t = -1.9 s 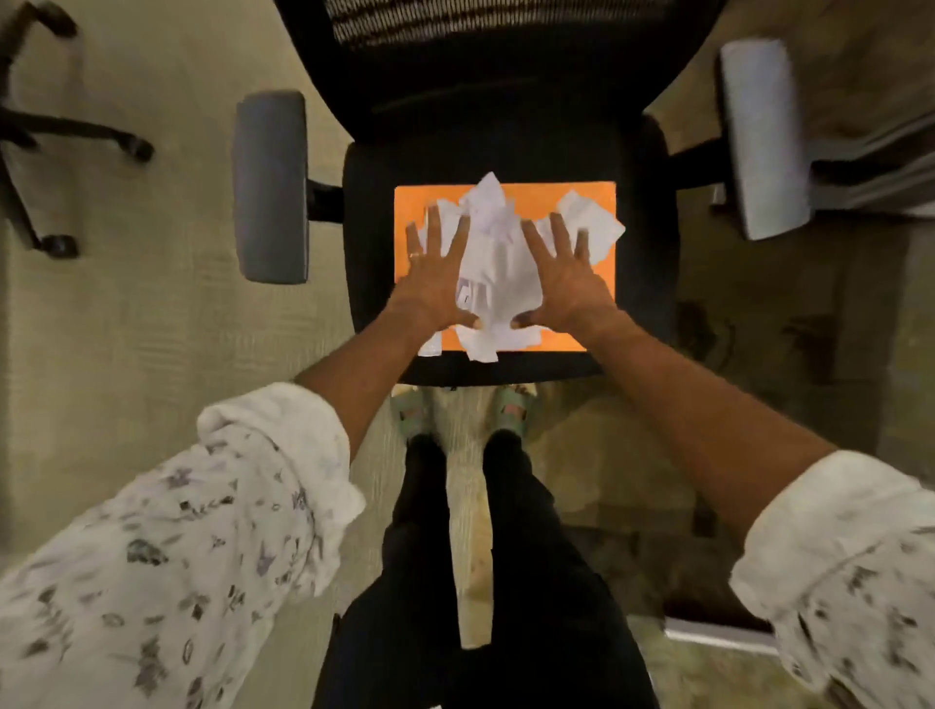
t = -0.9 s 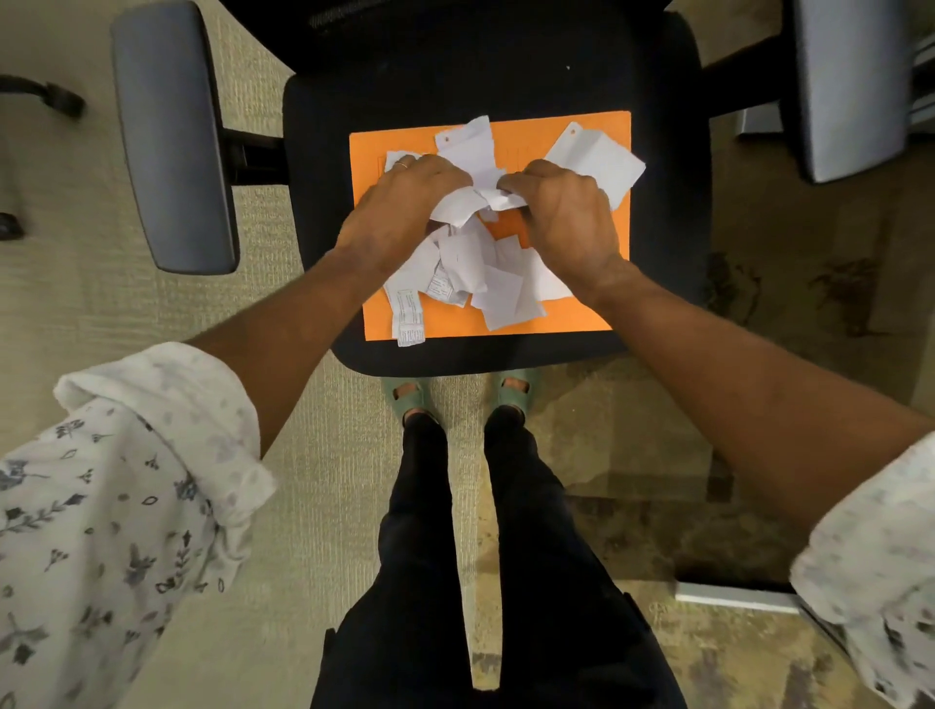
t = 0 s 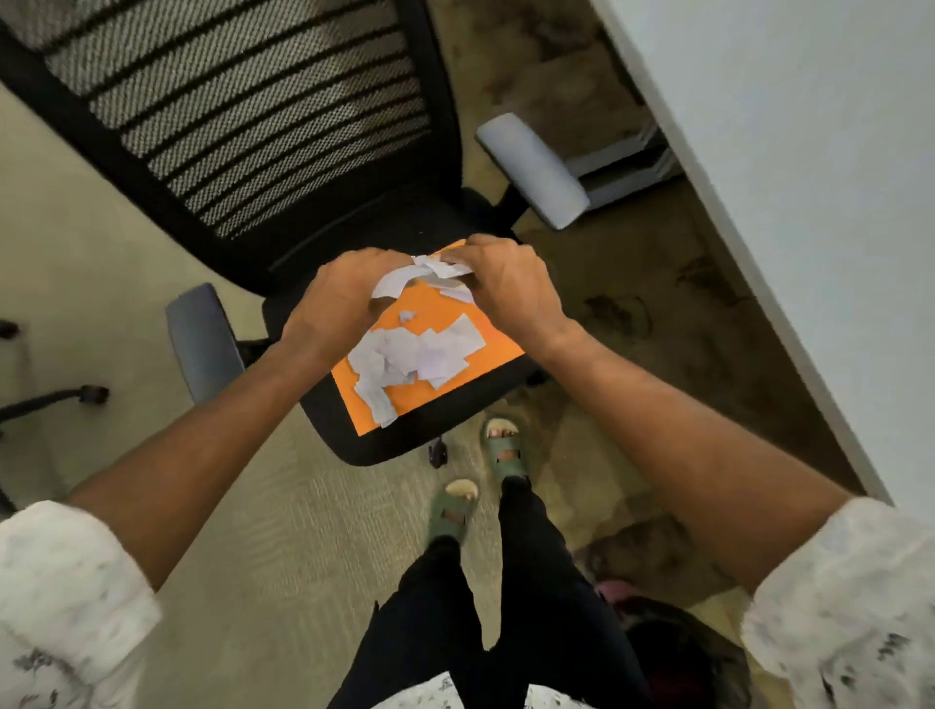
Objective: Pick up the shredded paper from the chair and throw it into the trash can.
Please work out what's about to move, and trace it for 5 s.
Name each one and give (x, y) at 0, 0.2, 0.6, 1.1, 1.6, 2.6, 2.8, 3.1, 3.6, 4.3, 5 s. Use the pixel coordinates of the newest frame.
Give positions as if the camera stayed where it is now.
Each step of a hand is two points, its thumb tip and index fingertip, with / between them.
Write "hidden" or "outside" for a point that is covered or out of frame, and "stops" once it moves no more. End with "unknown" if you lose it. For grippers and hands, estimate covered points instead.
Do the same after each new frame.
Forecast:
bunch of white paper scraps: (421, 272) (458, 296) (658, 489) outside (676, 697) (636, 646) stops
handful of white paper scraps: (449, 348) (449, 348) (449, 348) (449, 348) (449, 348) (449, 348) (449, 348) (449, 348) (449, 348) (449, 348) (416, 340)
left hand: (416, 292)/(409, 270) (442, 331)/(445, 300) (657, 562)/(688, 534) outside (676, 698)/outside (671, 692)/(705, 687) outside outside/(705, 671) (460, 511)/(443, 430) (399, 436)/(374, 343) (385, 363)/(385, 339)
right hand: (462, 270)/(446, 252) (503, 319)/(483, 295) (729, 602)/(732, 557) outside outside outside outside outside (600, 593)/(657, 552) (431, 411)/(429, 329) (415, 349)/(404, 336)

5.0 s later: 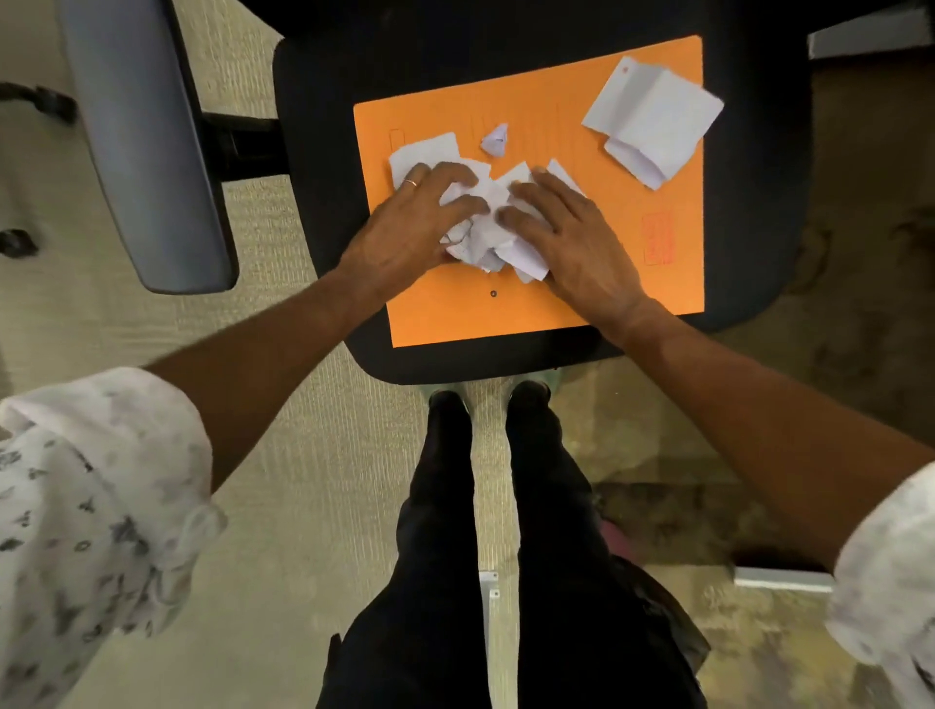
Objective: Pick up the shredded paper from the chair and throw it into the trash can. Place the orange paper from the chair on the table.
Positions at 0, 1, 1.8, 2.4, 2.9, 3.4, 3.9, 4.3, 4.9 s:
handful of white paper scraps: (467, 219) (413, 188) (810, 671) (656, 702) (611, 609) (606, 610) (606, 610) (606, 610) hidden
handful of white paper scraps: (526, 222) (612, 175) outside outside (599, 635) (593, 612) (593, 612) (593, 612) hidden
left hand: (464, 247)/(476, 203) (441, 117)/(433, 106) outside outside (652, 665)/(646, 636) outside outside outside unknown
right hand: (521, 239)/(509, 209) (654, 191)/(648, 156) outside outside (620, 668)/(609, 666) outside outside outside outside

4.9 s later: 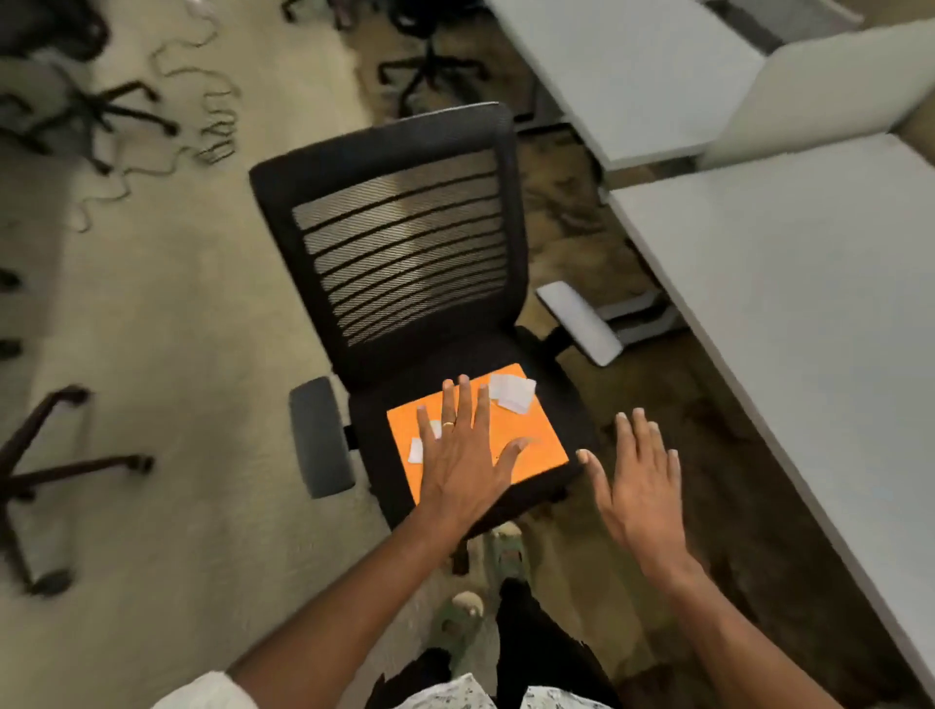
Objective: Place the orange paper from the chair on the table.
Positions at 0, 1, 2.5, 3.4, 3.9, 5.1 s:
small white paper scraps: (424, 443) (424, 443) (487, 417) (488, 488) (649, 574) outside
folded white paper scrap: (511, 392) (511, 392) (530, 401) (576, 446) (720, 677) outside
left hand: (523, 437)/(479, 388) (463, 452)/(420, 425) (500, 422)/(479, 405) (482, 501)/(497, 473) (662, 583)/(682, 578) outside
right hand: (588, 453)/(625, 419) (479, 419)/(487, 379) (513, 389)/(514, 394) (564, 428)/(562, 433) (718, 645)/(712, 641) outside

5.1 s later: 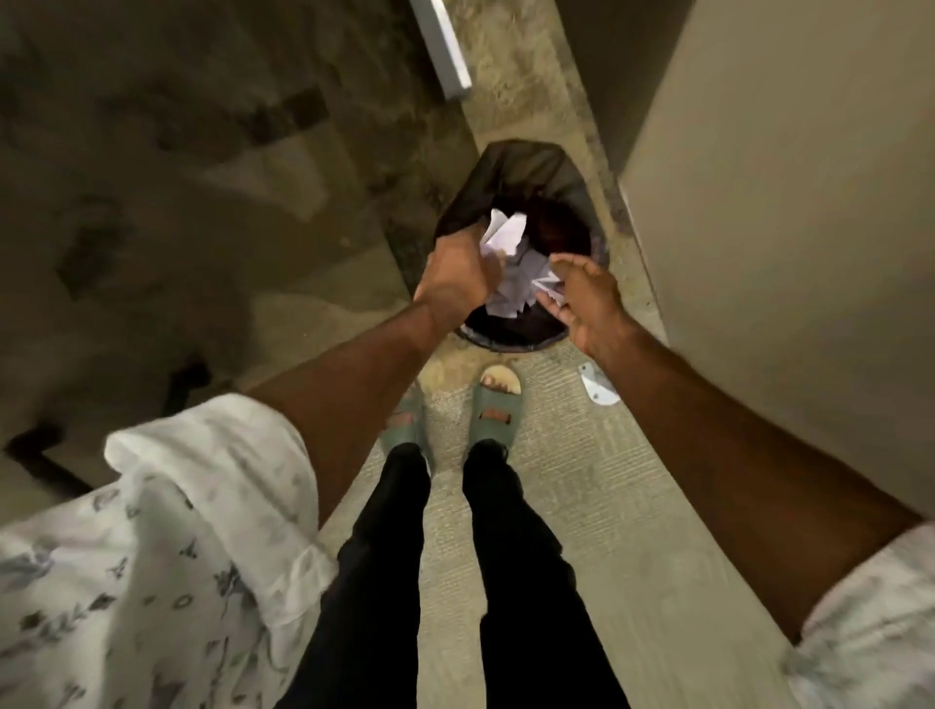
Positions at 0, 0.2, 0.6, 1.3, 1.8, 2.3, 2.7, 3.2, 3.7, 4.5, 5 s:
orange paper folder: outside outside outside outside outside outside outside outside outside (63, 622) outside
small white paper scraps: (503, 234) (501, 250) (510, 297) (510, 297) (510, 297) (510, 297) hidden hidden hidden hidden hidden
folded white paper scrap: (549, 287) (545, 287) (548, 274) (531, 318) (514, 362) (514, 362) hidden hidden hidden hidden hidden
left hand: (495, 250)/(482, 242) (503, 271)/(481, 249) (496, 275)/(481, 230) unknown
right hand: (549, 265)/(543, 263) (539, 271)/(547, 261) (554, 265)/(583, 229) unknown

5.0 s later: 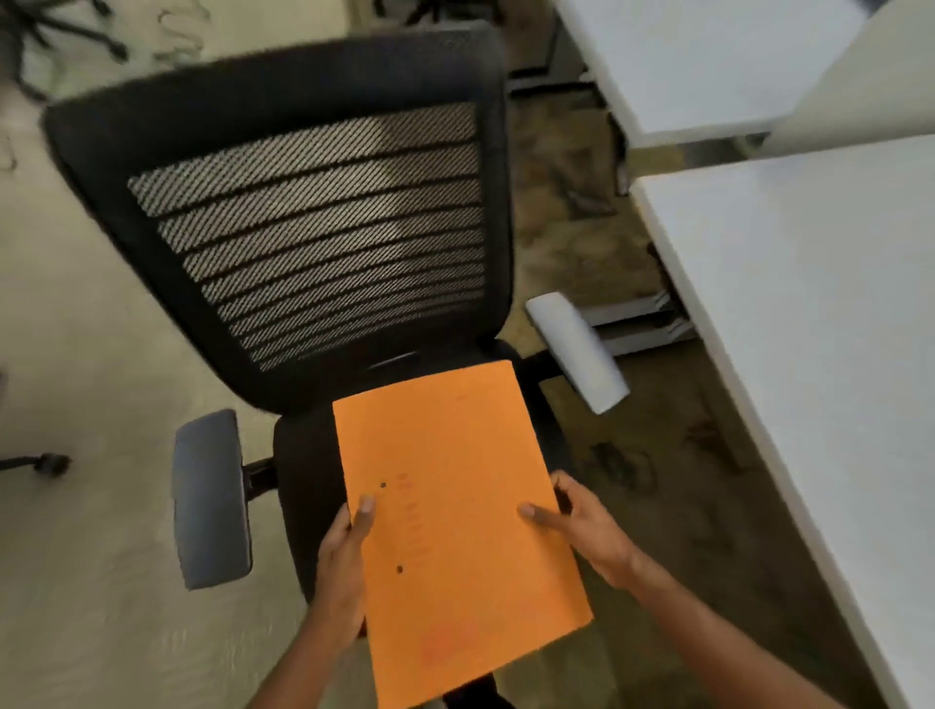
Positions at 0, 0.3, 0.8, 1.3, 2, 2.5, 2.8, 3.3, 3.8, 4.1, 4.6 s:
orange paper folder: (453, 526) (543, 523) (933, 568) outside outside outside outside outside stops
left hand: (376, 498)/(379, 489) (485, 468)/(461, 436) outside outside outside outside outside outside outside outside outside
right hand: (522, 513)/(532, 498) (656, 579)/(700, 531) outside outside outside outside outside outside outside outside outside

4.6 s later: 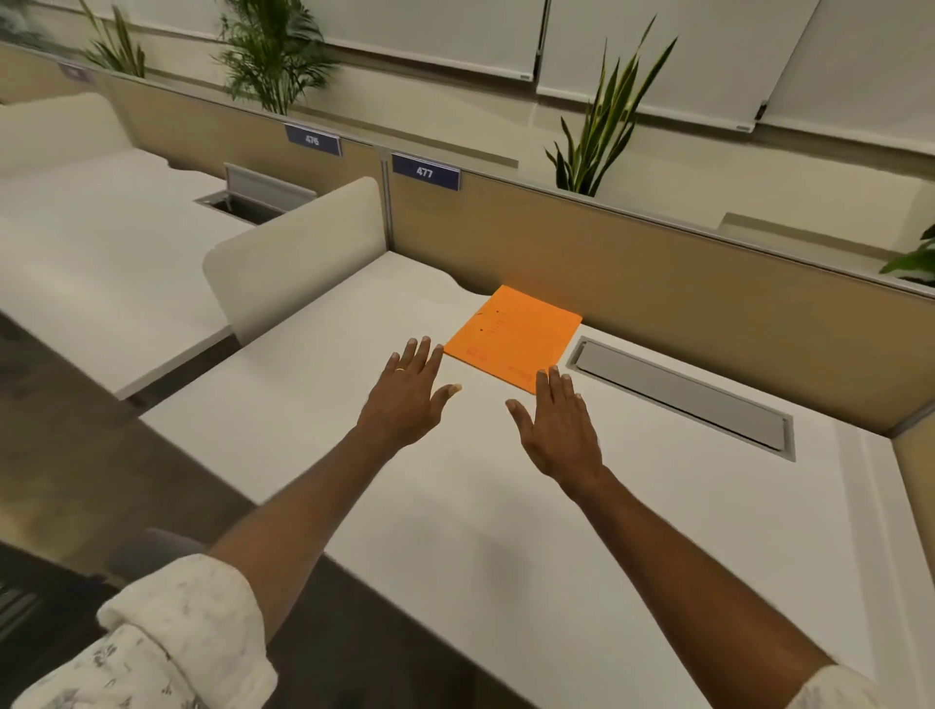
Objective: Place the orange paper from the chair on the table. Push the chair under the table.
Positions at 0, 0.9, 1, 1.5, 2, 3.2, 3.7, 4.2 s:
black mesh office chair: (51, 599) (51, 599) (51, 599) (51, 599) outside outside outside outside
left hand: (453, 384)/(434, 346) (139, 563)/(105, 496) (76, 604)/(28, 539) outside outside unknown
right hand: (514, 401)/(545, 372) (266, 556)/(320, 489) (214, 578)/(268, 501) outside outside unknown

